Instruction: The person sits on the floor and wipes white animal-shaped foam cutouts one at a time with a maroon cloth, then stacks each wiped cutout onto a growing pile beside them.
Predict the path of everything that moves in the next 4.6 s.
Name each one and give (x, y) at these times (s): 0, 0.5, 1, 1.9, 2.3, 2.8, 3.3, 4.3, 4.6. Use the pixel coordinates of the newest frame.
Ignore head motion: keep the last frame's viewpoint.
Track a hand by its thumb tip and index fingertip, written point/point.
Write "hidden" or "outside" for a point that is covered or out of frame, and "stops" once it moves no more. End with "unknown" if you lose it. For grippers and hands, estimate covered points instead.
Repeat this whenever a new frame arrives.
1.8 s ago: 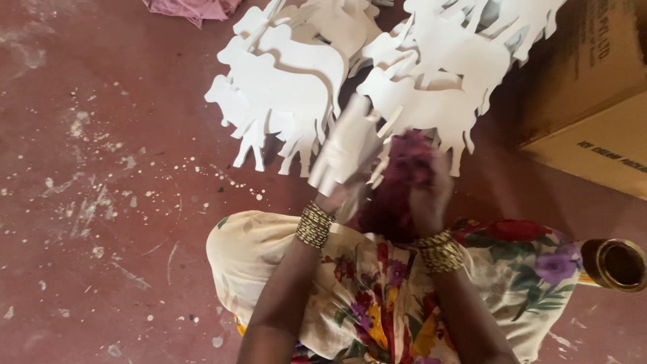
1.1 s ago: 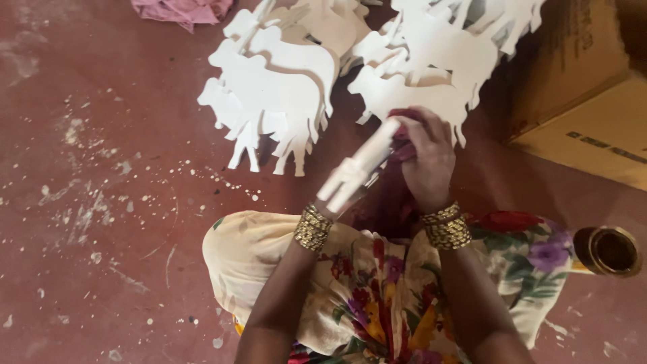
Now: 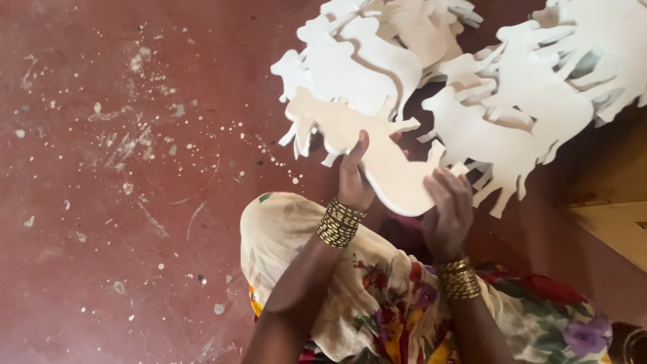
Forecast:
white foam cow cutout: (372, 150) (354, 70) (318, 105) stops
white foam cow cutout: (484, 142) (484, 142) (484, 142) (484, 142) (481, 150) (510, 146) (414, 156) (438, 173) (430, 181)
maroon cloth: (406, 229) (406, 229) (406, 229) (406, 229) (406, 229) (406, 229) (406, 229) (414, 189) (429, 195)
left hand: (362, 134)/(386, 129) (383, 128)/(336, 108) (375, 141)/(358, 123) (405, 169)/(398, 159) (394, 168)/(388, 160) (384, 137)/(419, 133) (356, 136)/(360, 142) (369, 156)/(395, 142) (376, 159)/(395, 150)
right hand: (437, 192)/(428, 179) (391, 134)/(394, 128) (356, 153)/(354, 143) (504, 182)/(524, 178) (501, 181)/(494, 187) (560, 191)/(549, 188) (466, 165)/(457, 162) (410, 204)/(419, 185) (442, 177)/(451, 168)

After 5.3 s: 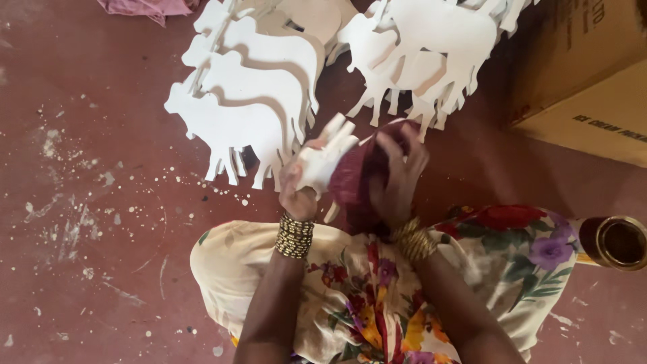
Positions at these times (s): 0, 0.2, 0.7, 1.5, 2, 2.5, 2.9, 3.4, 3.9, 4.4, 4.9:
white foam cow cutout: (342, 157) (356, 162) (343, 140) (358, 152) (338, 141) (297, 135) (369, 132) (480, 124) (453, 124) (452, 137) (465, 143)
maroon cloth: (366, 172) (388, 173) (369, 173) (388, 218) (354, 180) (332, 217) (332, 217) (340, 202) (344, 152) (377, 151) (368, 133)
left hand: (300, 172)/(308, 152) (309, 171)/(334, 151) (299, 165)/(301, 150) (291, 170)/(335, 141) (284, 169)/(325, 139) (237, 168)/(248, 127) (361, 180)/(353, 113) (349, 203)/(327, 175) (324, 145)/(317, 130) (412, 134)/(391, 104) (400, 156)/(386, 166)
right hand: (372, 161)/(378, 143) (388, 140)/(397, 123) (340, 181)/(342, 153) (436, 201)/(440, 169) (375, 179)/(374, 169) (368, 233)/(357, 206) (363, 156)/(377, 140) (476, 141)/(446, 138) (472, 140)/(435, 143) (456, 174)/(441, 153) (468, 163)/(435, 163)

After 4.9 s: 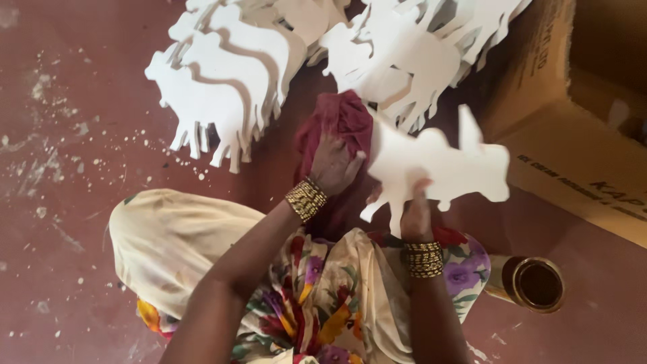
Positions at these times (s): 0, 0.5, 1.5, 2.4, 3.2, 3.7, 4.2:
white foam cow cutout: (422, 164) (436, 149) (399, 164) (401, 128) (404, 154) (395, 172) (416, 166)
maroon cloth: (334, 136) (296, 157) (354, 164) (369, 180) (345, 155) (340, 165) (334, 174)
left hand: (361, 165)/(348, 172) (331, 175)/(328, 164) (388, 179)/(391, 155) (382, 224)/(392, 211) (360, 181)/(363, 170) (365, 174)/(361, 147) (324, 132)/(325, 123)
right hand: (420, 183)/(390, 177) (431, 163)/(408, 159) (389, 183)/(389, 170) (381, 180)/(402, 152) (380, 170)/(417, 143) (412, 183)/(391, 171) (420, 176)/(396, 168)

